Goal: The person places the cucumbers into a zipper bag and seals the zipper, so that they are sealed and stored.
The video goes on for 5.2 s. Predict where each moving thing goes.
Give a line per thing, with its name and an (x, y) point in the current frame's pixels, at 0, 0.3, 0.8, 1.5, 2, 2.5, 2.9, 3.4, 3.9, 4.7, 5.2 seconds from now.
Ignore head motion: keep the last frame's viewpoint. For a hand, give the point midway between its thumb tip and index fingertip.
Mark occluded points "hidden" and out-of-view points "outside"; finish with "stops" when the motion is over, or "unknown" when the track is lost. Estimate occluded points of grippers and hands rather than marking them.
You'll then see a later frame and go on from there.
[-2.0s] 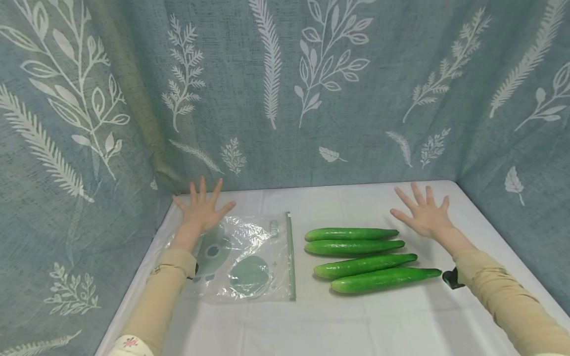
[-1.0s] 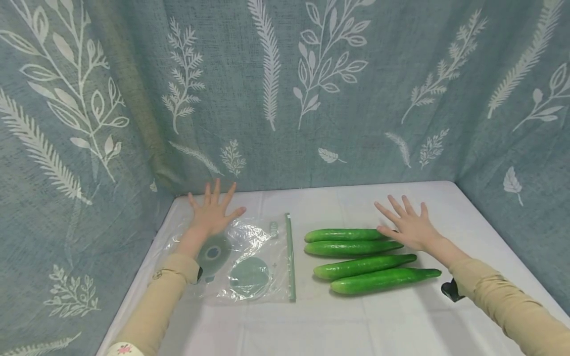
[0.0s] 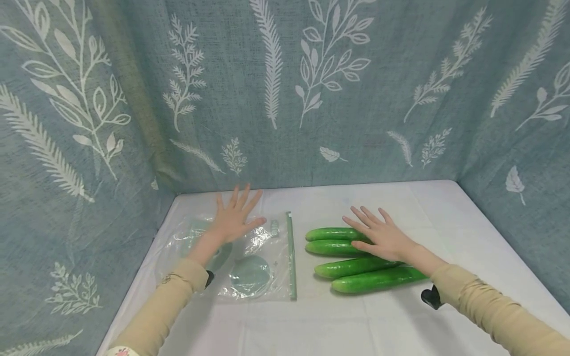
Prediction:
left hand: (253, 204) (261, 209) (271, 217) (279, 231) (282, 242) (280, 252) (280, 257) (283, 258) (282, 256) (273, 246) (269, 240)

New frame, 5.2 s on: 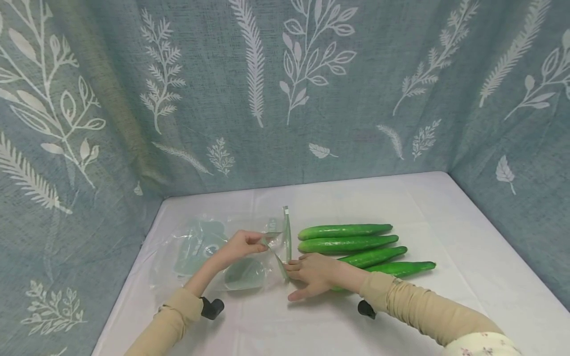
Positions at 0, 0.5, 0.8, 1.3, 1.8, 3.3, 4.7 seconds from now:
right hand: (274, 279) (274, 280) (275, 280) (277, 270) (288, 262) (363, 209) (371, 227)

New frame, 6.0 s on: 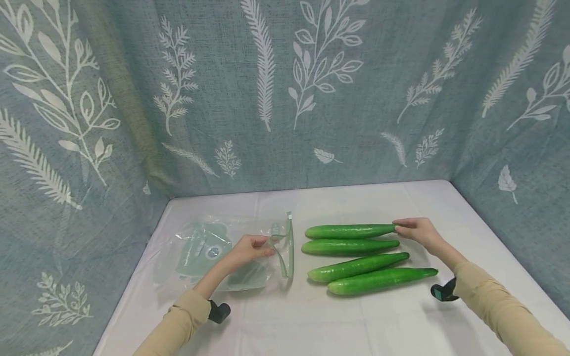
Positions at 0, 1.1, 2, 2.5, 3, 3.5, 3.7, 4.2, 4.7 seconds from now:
green cucumber: (351, 231) (350, 228) (343, 237) (333, 247) (325, 255) (313, 260) (309, 261) (298, 262) (289, 264)
right hand: (379, 223) (382, 223) (374, 227) (366, 233) (356, 237) (346, 241) (342, 241) (332, 244) (321, 247)

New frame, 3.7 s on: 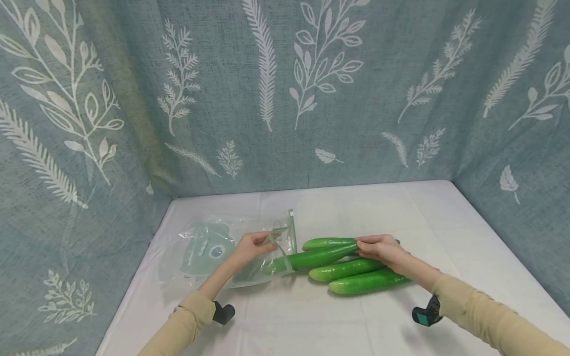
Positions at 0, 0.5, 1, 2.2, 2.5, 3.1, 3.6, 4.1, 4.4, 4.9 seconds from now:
green cucumber: (311, 260) (300, 261) (290, 263) (262, 268) (254, 269) stops
left hand: (268, 238) (268, 237) (268, 237) (269, 236) (268, 237) (268, 238) (266, 237) (263, 243) (261, 246) (259, 247)
right hand: (343, 240) (333, 243) (323, 246) (291, 258) (286, 260) (282, 260) (289, 256) (308, 254) (319, 256) (334, 253)

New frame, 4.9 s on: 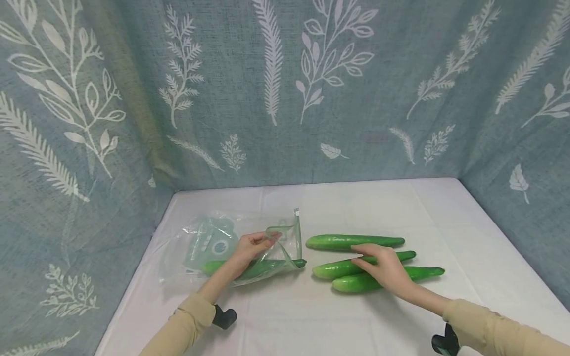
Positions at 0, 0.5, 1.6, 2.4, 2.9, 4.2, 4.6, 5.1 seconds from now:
right hand: (338, 252) (365, 243) (396, 230) (384, 238) (378, 239) (384, 237) (384, 239) (386, 233)

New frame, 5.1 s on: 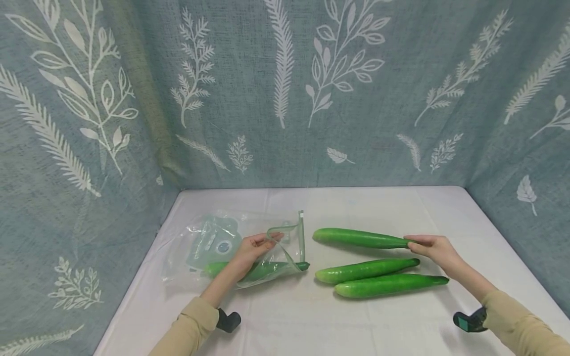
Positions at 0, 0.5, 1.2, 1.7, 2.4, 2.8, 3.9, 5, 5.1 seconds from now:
green cucumber: (362, 238) (361, 228) (350, 237) (334, 246) (314, 253) (308, 253) (289, 255) (269, 252) (268, 252)
right hand: (391, 238) (392, 234) (382, 238) (365, 240) (346, 242) (341, 243) (317, 249) (291, 251) (289, 251)

